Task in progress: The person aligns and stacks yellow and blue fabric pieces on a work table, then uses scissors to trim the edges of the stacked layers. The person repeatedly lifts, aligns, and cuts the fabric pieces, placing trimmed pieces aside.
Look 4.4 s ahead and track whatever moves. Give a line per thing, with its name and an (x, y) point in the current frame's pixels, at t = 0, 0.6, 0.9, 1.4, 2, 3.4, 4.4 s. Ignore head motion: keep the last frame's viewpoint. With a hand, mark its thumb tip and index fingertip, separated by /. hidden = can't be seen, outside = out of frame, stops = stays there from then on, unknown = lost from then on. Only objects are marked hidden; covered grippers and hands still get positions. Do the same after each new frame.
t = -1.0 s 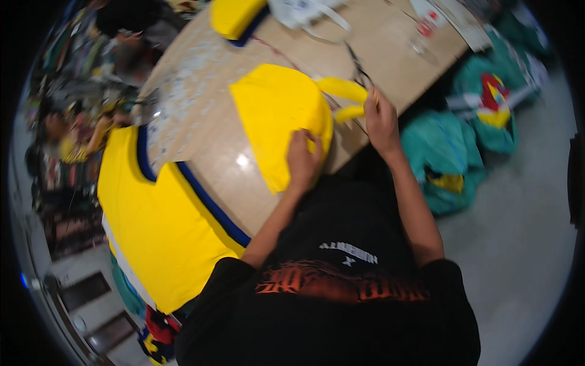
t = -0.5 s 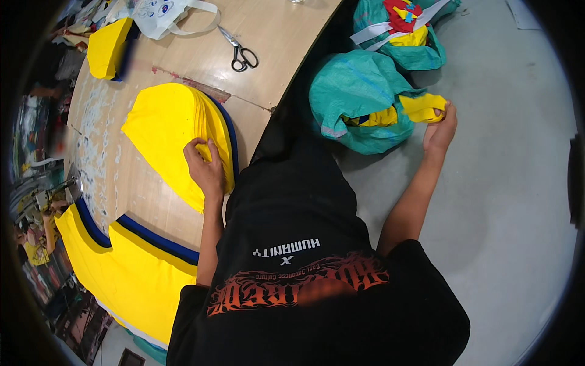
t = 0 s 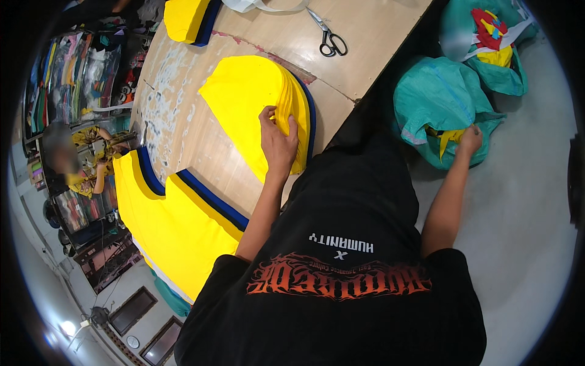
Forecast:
left hand: (292, 117)/(274, 108) (287, 117)/(278, 104) (286, 118)/(284, 107) (294, 114)/(287, 111) (289, 113)/(285, 112) (286, 113)/(281, 111) (280, 112)/(281, 113)
right hand: (472, 124)/(472, 123) (318, 102)/(314, 96) (310, 107)/(308, 100) (311, 113)/(297, 106) (312, 113)/(308, 108) (307, 117)/(301, 111) (306, 114)/(303, 106)

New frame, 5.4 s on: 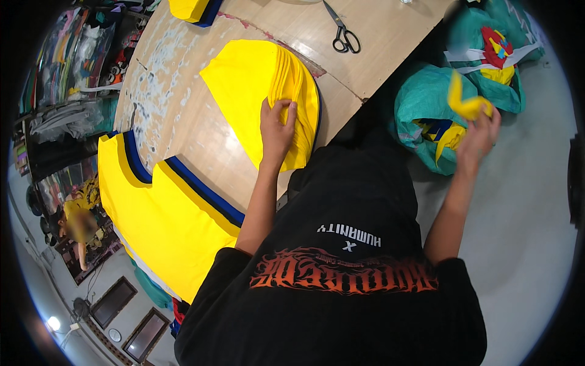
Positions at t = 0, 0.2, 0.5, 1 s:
yellow fabric scrap strip: (467, 104) (475, 151) (452, 131) (465, 129)
left hand: (295, 106)/(291, 106) (303, 107)/(297, 105) (300, 106)/(300, 99) (294, 110)/(305, 101)
right hand: (481, 105)/(482, 101) (484, 144)/(486, 142) (454, 134)/(458, 130) (436, 101)/(435, 92)

